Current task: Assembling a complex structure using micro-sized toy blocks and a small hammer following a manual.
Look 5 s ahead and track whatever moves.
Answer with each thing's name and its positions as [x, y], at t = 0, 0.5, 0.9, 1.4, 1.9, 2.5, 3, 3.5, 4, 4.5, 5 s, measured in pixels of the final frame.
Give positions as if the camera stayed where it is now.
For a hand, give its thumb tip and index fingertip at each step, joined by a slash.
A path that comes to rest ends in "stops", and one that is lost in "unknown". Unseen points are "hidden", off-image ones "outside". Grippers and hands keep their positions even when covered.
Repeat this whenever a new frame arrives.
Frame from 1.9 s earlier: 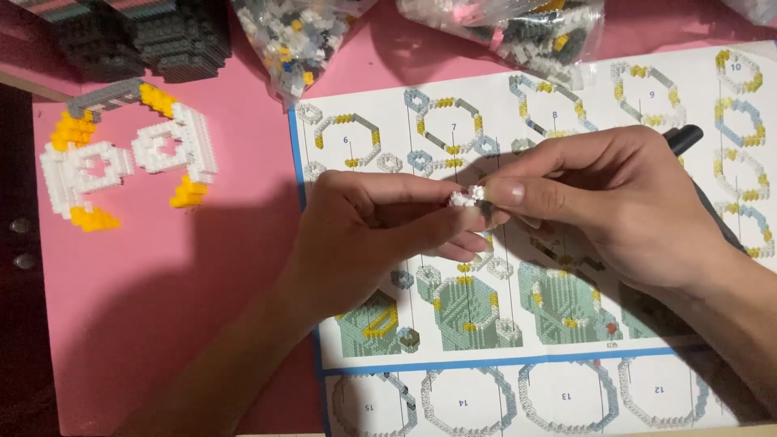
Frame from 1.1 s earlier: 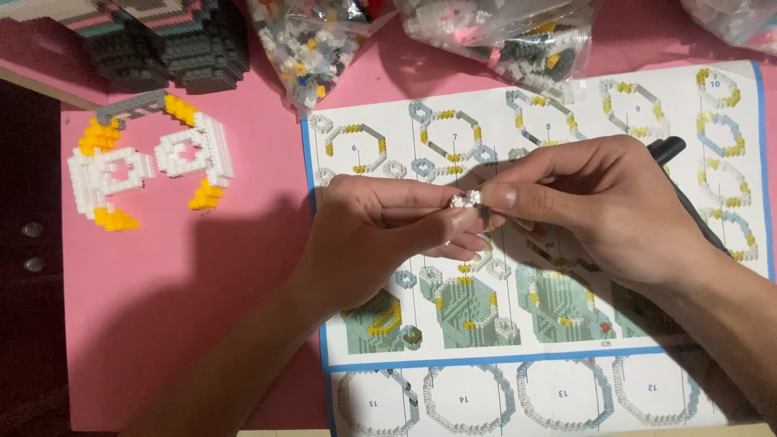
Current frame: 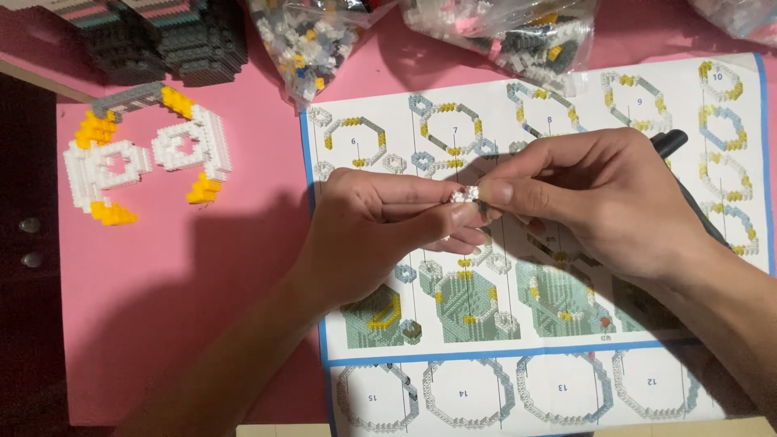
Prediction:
small white micro-block assembly: [464, 197] [463, 194] [464, 194] [464, 195] [463, 194] [462, 198] [463, 199] [461, 201] [467, 188] [486, 185] [481, 192]
left hand: [458, 214]/[474, 197] [455, 215]/[467, 192] [457, 213]/[467, 190] [463, 212]/[477, 199] [463, 209]/[475, 202] [461, 213]/[470, 199] [462, 214]/[472, 196] [461, 214]/[471, 197] [477, 220]/[437, 141] [463, 188]/[470, 187] [455, 197]/[454, 198]
right hand: [492, 188]/[480, 194] [485, 186]/[481, 202] [485, 187]/[481, 204] [486, 184]/[479, 202] [483, 184]/[475, 194] [479, 189]/[474, 197] [479, 193]/[472, 205] [476, 199]/[471, 207] [498, 169]/[488, 177] [513, 176]/[522, 166] [736, 293]/[757, 232]

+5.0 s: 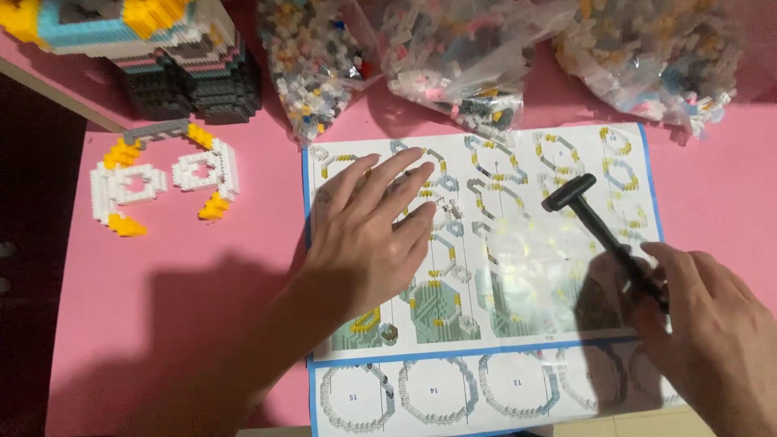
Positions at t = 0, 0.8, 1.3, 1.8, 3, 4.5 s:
small black hammer: [605, 238] [512, 229] [518, 225] [516, 224] [513, 226] [648, 219]
right hand: [646, 302]/[653, 252] [558, 283]/[568, 275] [560, 283]/[570, 276] [558, 282]/[568, 275] [557, 283]/[567, 280] [655, 267]/[675, 280]

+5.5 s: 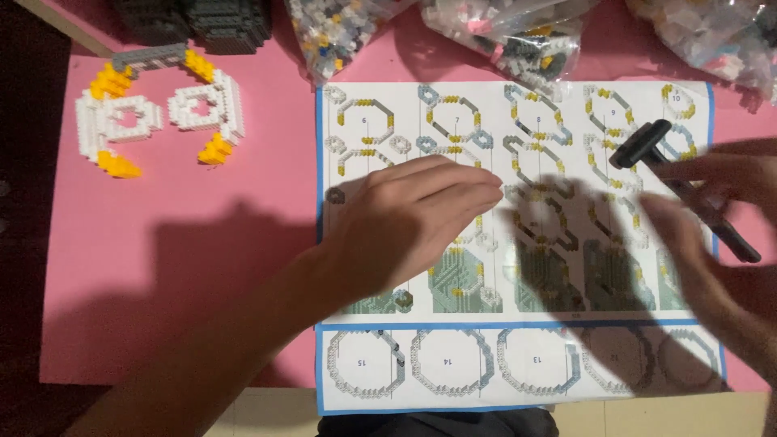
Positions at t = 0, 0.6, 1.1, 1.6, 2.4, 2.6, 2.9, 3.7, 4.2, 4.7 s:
small white micro-block assembly: hidden [492, 169] [488, 193] [489, 185] [494, 197] [488, 194] [484, 186] [486, 150] stops
left hand: [482, 206]/[499, 196] [479, 174]/[482, 156] [481, 203]/[490, 180] [485, 209]/[489, 196] [487, 196]/[485, 189] [483, 194]/[486, 181] [485, 191]/[481, 186] [463, 148]/[474, 130] [474, 158]/[473, 156] [473, 157]/[473, 161]
right hand: [605, 211]/[629, 173] [495, 184]/[502, 170] [493, 183]/[496, 172] [513, 167]/[495, 167] outside outside outside [535, 126]/[529, 111] [503, 145]/[492, 131] [505, 153]/[489, 137]

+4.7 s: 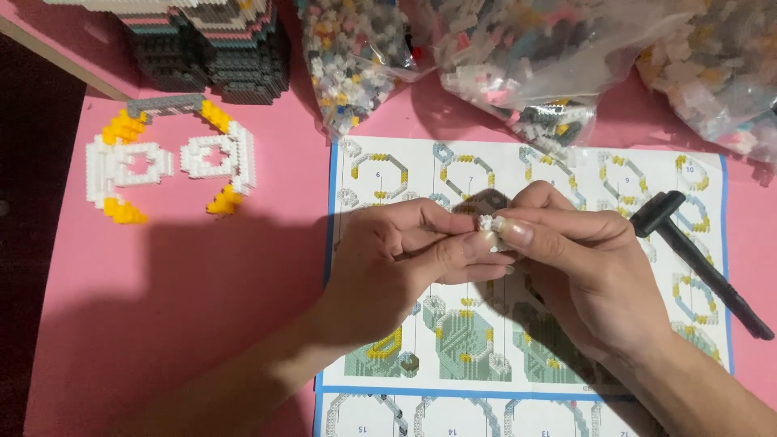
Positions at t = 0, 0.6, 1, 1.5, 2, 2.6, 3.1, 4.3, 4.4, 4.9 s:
small black hammer: [702, 265] [702, 265] [702, 265] [702, 265] [702, 265] [702, 265] [702, 265] [689, 276] [679, 271] [566, 317]
small white micro-block assembly: [492, 232] [493, 232] [491, 233] [491, 236] [486, 237] [479, 241] [477, 241] [473, 292] stops
left hand: [482, 242]/[481, 241] [479, 243]/[487, 228] [480, 245]/[481, 238] [478, 243]/[478, 243] [472, 246]/[475, 245] [465, 249]/[472, 245] [465, 249]/[470, 245] [500, 367]/[516, 238] [501, 350]/[517, 237] [505, 356]/[519, 242]
right hand: [513, 231]/[497, 215] [515, 224]/[498, 218] [515, 225]/[499, 214] [515, 229]/[503, 219] [513, 234]/[503, 220] [503, 239]/[499, 222] [500, 238]/[496, 220] [718, 320]/[726, 313] [714, 328]/[723, 319] [618, 391]/[622, 364]

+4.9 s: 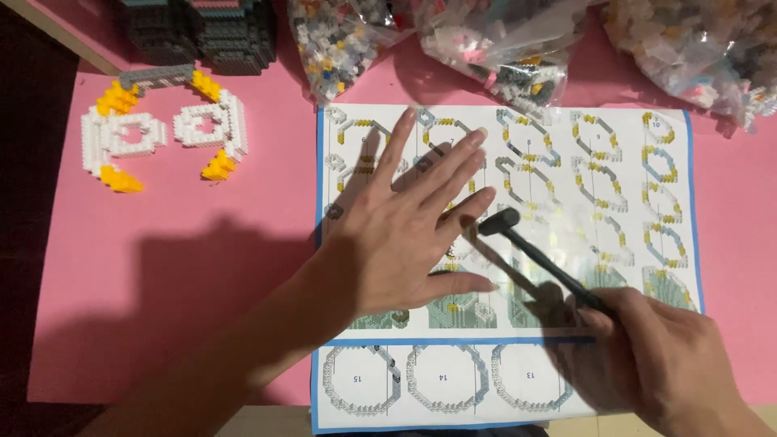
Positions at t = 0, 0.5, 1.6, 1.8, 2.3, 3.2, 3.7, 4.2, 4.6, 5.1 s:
small black hammer: [546, 265] [558, 262] [547, 263] [622, 242] [640, 217] [624, 219] [621, 220] [618, 224] [633, 250] [580, 308]
small white micro-block assembly: [459, 238] [459, 238] [459, 238] [459, 238] [471, 224] [467, 209] [477, 219] [488, 249] [491, 257] [490, 257]
left hand: [489, 295]/[498, 191] [491, 290]/[498, 189] [488, 287]/[494, 189] [486, 279]/[493, 189] [478, 241]/[486, 217] [479, 241]/[470, 212] [485, 252]/[486, 215] [496, 277]/[505, 228] [493, 289]/[504, 225] [493, 284]/[483, 244]
right hand: [596, 326]/[600, 303] [603, 323]/[610, 304] [580, 312]/[593, 304] [659, 299]/[637, 296] [669, 277]/[664, 272] [653, 277]/[655, 269] [644, 273]/[648, 269] [647, 274]/[643, 273] [669, 314]/[647, 304] [628, 351]/[611, 343]

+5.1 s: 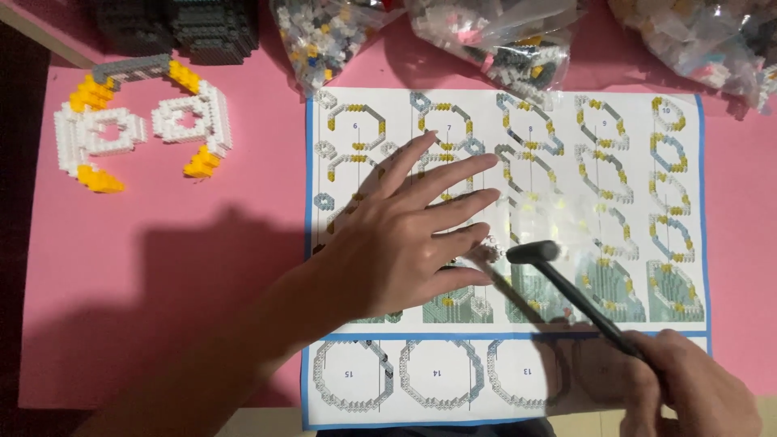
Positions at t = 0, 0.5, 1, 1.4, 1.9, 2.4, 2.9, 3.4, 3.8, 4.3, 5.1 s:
small black hammer: [583, 303] [648, 252] [706, 193] [675, 195] [635, 218] stops
small white micro-block assembly: [488, 251] [487, 253] [459, 170] [435, 149] [445, 169] [450, 184] [461, 201] [465, 206] [464, 199] stops
left hand: [491, 280]/[481, 238] [490, 268]/[478, 241] [458, 184]/[446, 171] [438, 149]/[436, 134] [446, 172]/[443, 161] [445, 152]/[456, 162] [457, 169]/[463, 187] [457, 181]/[463, 191] [452, 178]/[460, 195] [441, 184]/[458, 181] [458, 196]/[461, 183]
right hand: [632, 350]/[614, 340] [689, 320]/[660, 304] [742, 249]/[688, 244] [708, 252]/[669, 249] [657, 254]/[661, 237] [596, 240]/[604, 199] [465, 217]/[483, 189] [476, 231]/[490, 217] [475, 232]/[487, 221] [479, 232]/[489, 217] [471, 236]/[486, 223]

